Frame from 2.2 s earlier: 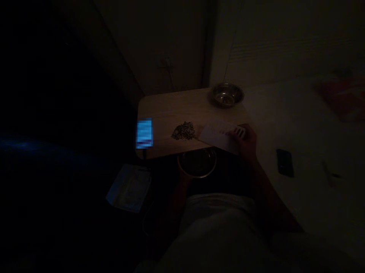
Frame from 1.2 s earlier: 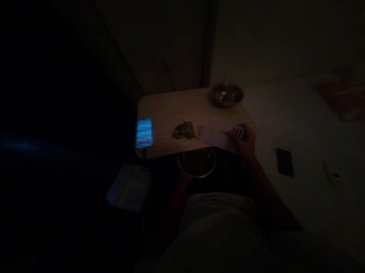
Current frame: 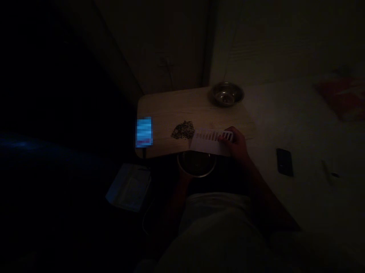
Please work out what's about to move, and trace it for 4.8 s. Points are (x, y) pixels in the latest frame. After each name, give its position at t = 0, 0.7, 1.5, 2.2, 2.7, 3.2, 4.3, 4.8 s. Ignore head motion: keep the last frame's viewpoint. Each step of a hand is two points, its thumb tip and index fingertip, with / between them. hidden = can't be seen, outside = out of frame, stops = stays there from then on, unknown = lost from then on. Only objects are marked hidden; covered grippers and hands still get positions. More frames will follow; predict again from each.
white slotted plastic scraper: (211, 142) (213, 135) (213, 136) (213, 135) (225, 136) (216, 139) (216, 136) (213, 137)
right hand: (219, 137)/(225, 137) (219, 133)/(225, 134) (219, 133)/(225, 135) (220, 132)/(226, 134) (233, 131)/(240, 133) (223, 134)/(230, 136) (223, 133)/(228, 135) (220, 134)/(226, 136)

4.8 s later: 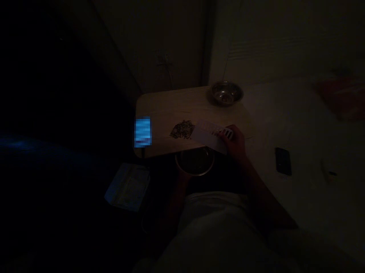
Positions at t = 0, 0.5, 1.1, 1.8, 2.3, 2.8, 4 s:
white slotted plastic scraper: (212, 136) (213, 140) (207, 142) (214, 133) (214, 134) (214, 135) (211, 134)

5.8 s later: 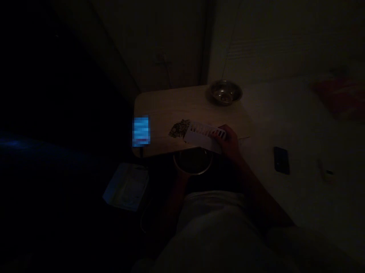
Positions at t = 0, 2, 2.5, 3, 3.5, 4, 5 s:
white slotted plastic scraper: (205, 136) (206, 139) (206, 139) (206, 139) (207, 139) (207, 134) (215, 135)
right hand: (212, 134)/(216, 134) (213, 136)/(218, 136) (213, 136)/(218, 135) (213, 136)/(217, 136) (214, 137)/(219, 136) (214, 131)/(219, 133) (221, 132)/(227, 133)

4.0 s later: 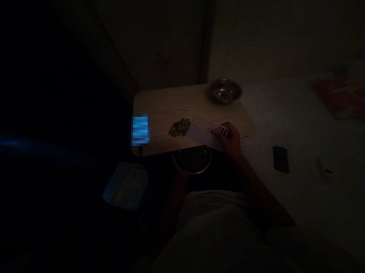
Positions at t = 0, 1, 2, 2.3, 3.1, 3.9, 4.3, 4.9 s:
white slotted plastic scraper: (207, 133) (215, 134) (211, 136) (215, 133) (218, 130) (218, 129) (217, 132) (219, 133)
right hand: (213, 131)/(218, 132) (221, 131)/(226, 133) (219, 133)/(223, 133) (222, 131)/(227, 132) (225, 130)/(230, 131) (225, 127)/(230, 129) (224, 129)/(229, 131) (225, 130)/(230, 132)

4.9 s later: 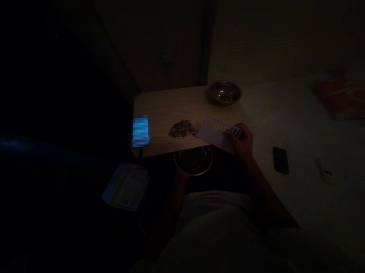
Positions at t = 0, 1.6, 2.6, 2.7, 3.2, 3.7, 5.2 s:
white slotted plastic scraper: (220, 134) (214, 137) (215, 141) (218, 139) (222, 133) (221, 134) (218, 134)

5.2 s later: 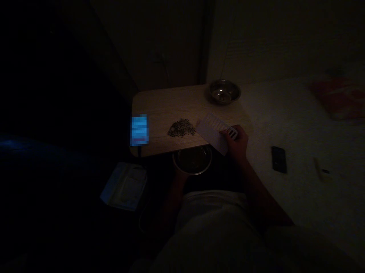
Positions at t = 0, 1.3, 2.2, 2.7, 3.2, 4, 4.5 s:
white slotted plastic scraper: (216, 133) (213, 133) (213, 133) (213, 133) (214, 133) (220, 131) (226, 126)
right hand: (223, 132)/(228, 134) (218, 132)/(224, 136) (219, 132)/(225, 136) (218, 132)/(224, 136) (219, 132)/(225, 136) (227, 129)/(233, 134) (234, 126)/(240, 131)

